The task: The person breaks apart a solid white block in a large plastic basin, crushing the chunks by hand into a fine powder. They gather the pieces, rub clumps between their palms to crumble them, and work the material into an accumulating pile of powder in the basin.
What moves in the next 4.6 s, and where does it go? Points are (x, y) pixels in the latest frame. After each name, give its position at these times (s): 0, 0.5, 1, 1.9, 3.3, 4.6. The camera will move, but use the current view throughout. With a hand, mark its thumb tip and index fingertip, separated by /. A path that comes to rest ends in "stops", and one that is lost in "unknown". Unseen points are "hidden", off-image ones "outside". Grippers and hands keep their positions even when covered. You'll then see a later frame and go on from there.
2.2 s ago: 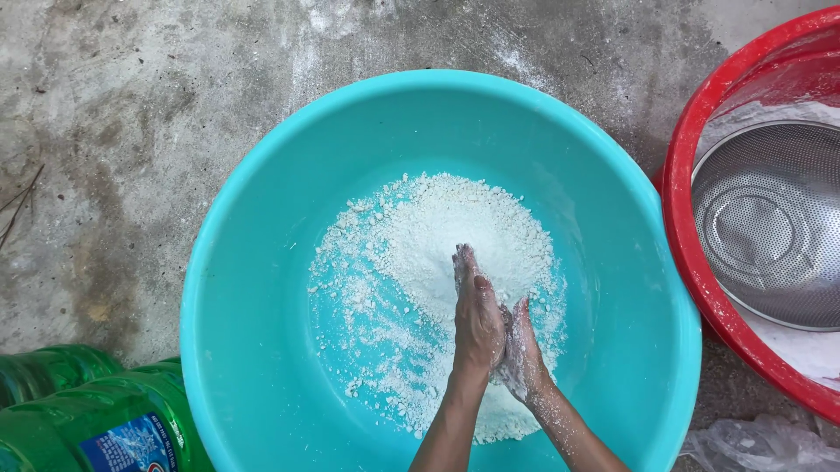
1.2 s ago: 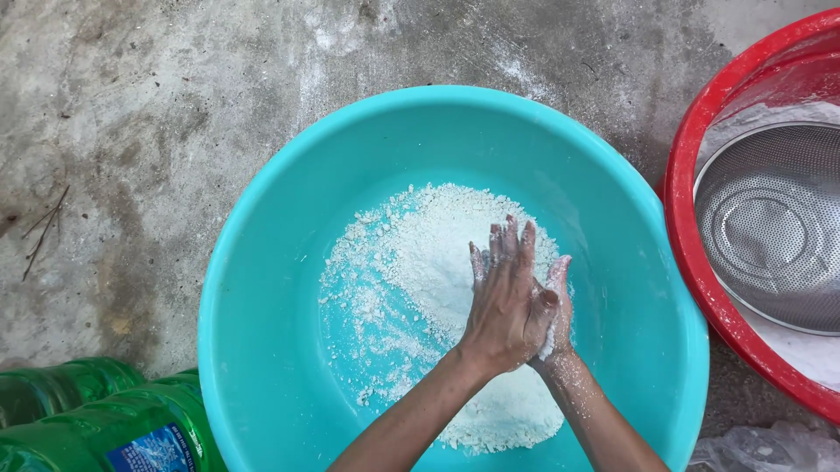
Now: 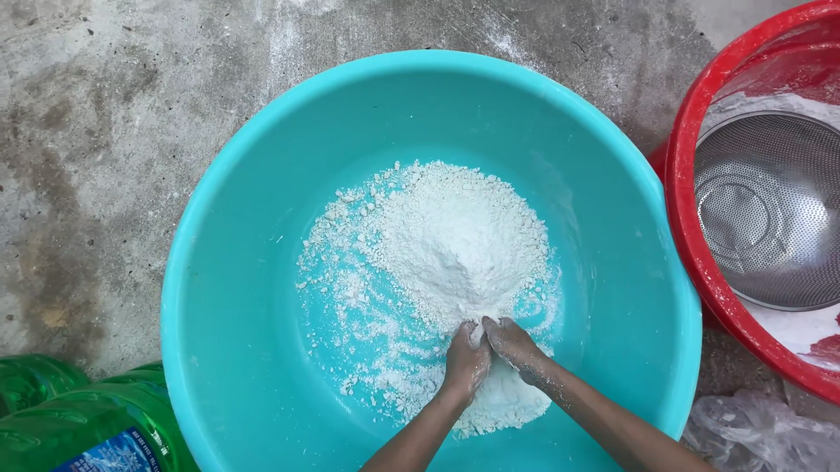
white crumbly powder: (453, 275) (440, 297) (435, 296) (437, 290) (428, 292) (449, 298)
left hand: (485, 337)/(468, 323) (448, 330)/(442, 306) (479, 332)/(454, 287) (573, 385)/(570, 309) (496, 302)/(484, 254) (453, 337)/(454, 310)
right hand: (484, 327)/(488, 337) (472, 322)/(453, 296) (498, 314)/(453, 299) (525, 317)/(483, 299) (519, 303)/(466, 304) (488, 324)/(469, 316)

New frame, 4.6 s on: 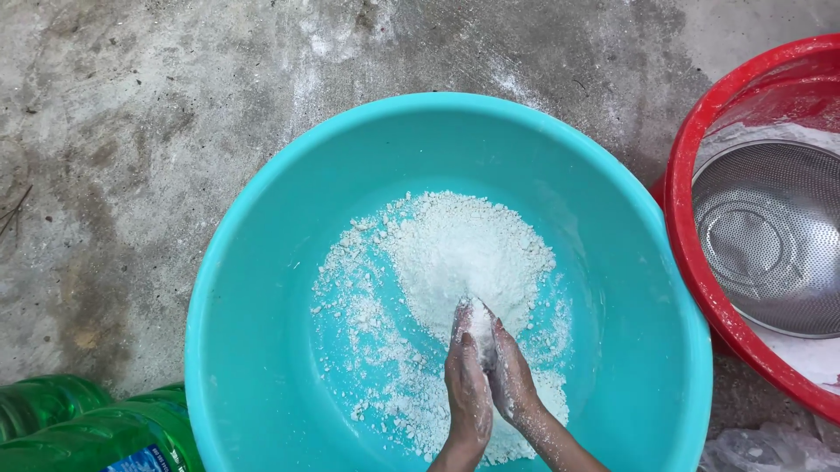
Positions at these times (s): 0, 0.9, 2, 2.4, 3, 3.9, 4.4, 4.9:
white crumbly powder: (462, 299) (451, 299) (436, 301) (449, 298) (438, 299) (455, 305) (468, 308) (455, 300)
left hand: (464, 337)/(467, 310) (555, 377)/(535, 308) (509, 293)/(478, 249) (536, 343)/(510, 292) (509, 308)/(487, 255) (396, 327)/(366, 309) (471, 367)/(479, 362) (461, 298)/(447, 282)
right hand: (500, 328)/(482, 320) (540, 320)/(512, 303) (524, 318)/(478, 312) (542, 317)/(496, 305) (529, 312)/(477, 303) (510, 352)/(531, 336) (489, 353)/(501, 361) (495, 326)/(471, 320)

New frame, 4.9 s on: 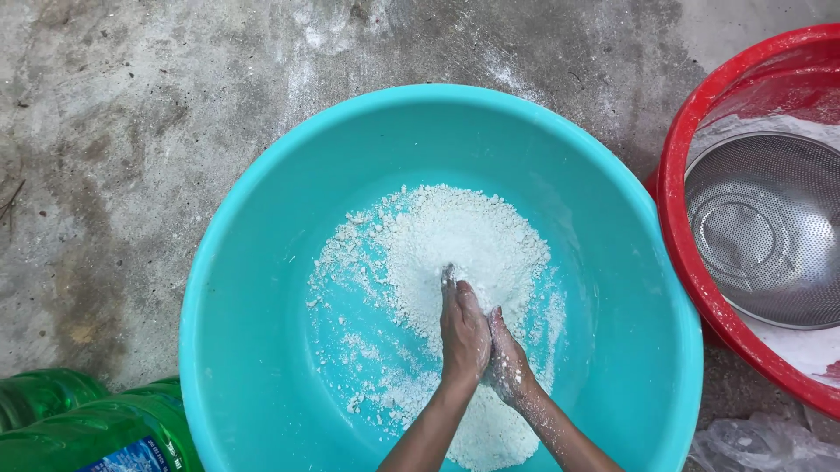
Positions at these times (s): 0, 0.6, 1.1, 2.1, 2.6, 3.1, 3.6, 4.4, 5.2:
left hand: (465, 283)/(451, 268) (515, 301)/(487, 257) (531, 312)/(502, 259) (486, 413)/(466, 387) (451, 323)/(464, 314) (490, 309)/(466, 279) (513, 325)/(486, 276) (501, 285)/(482, 236) (477, 361)/(457, 350)
right hand: (499, 312)/(475, 306) (536, 293)/(486, 279) (538, 292)/(491, 275) (506, 407)/(521, 408) (483, 315)/(470, 310) (522, 294)/(477, 285) (529, 294)/(480, 282) (534, 287)/(473, 289) (469, 341)/(484, 352)

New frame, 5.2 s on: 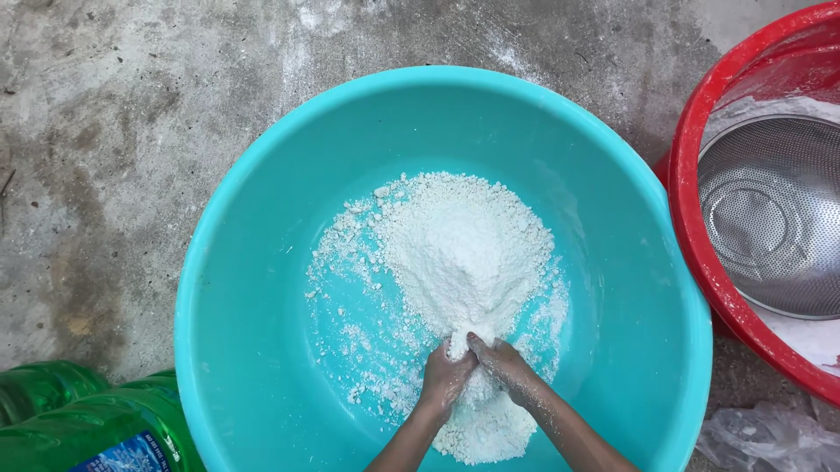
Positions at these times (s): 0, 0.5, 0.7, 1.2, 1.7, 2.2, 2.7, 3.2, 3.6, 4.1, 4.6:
white crumbly powder: (462, 288) (454, 279) (455, 282) (455, 277) (457, 275) (457, 273) (449, 277) (461, 279) (469, 295) (477, 297) (477, 299)
left hand: (480, 353)/(460, 341) (492, 308)/(467, 281) (480, 284)/(454, 261) (510, 317)/(481, 263) (563, 353)/(543, 281) (571, 373)/(572, 300) (536, 321)/(531, 262) (404, 219)/(390, 203) (449, 216)/(461, 200) (416, 285)/(404, 262) (475, 329)/(482, 328)
right hand: (472, 333)/(487, 343) (512, 303)/(476, 298) (521, 302)/(474, 299) (519, 300)/(476, 295) (533, 310)/(494, 297) (549, 308)/(512, 287) (540, 290)/(502, 286) (524, 226)/(532, 208) (494, 221)/(472, 208) (538, 273)/(551, 270) (498, 329)/(494, 323)

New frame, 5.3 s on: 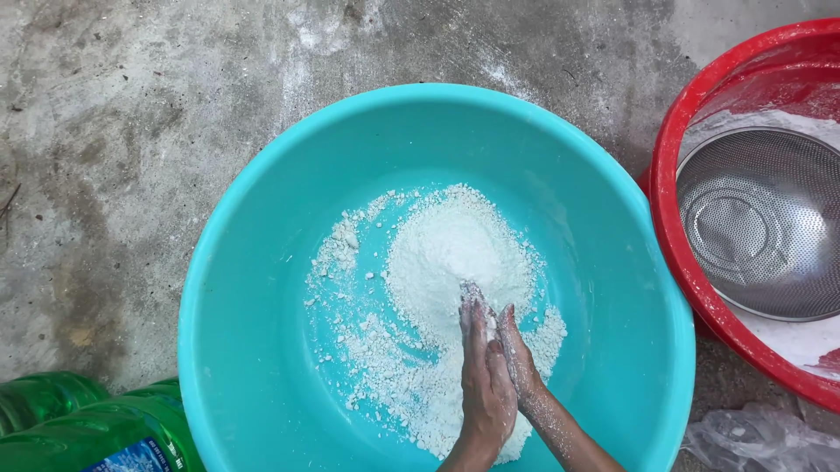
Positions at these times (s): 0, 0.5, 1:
left hand: (487, 333)/(471, 299) (494, 339)/(478, 296) (502, 328)/(487, 272)

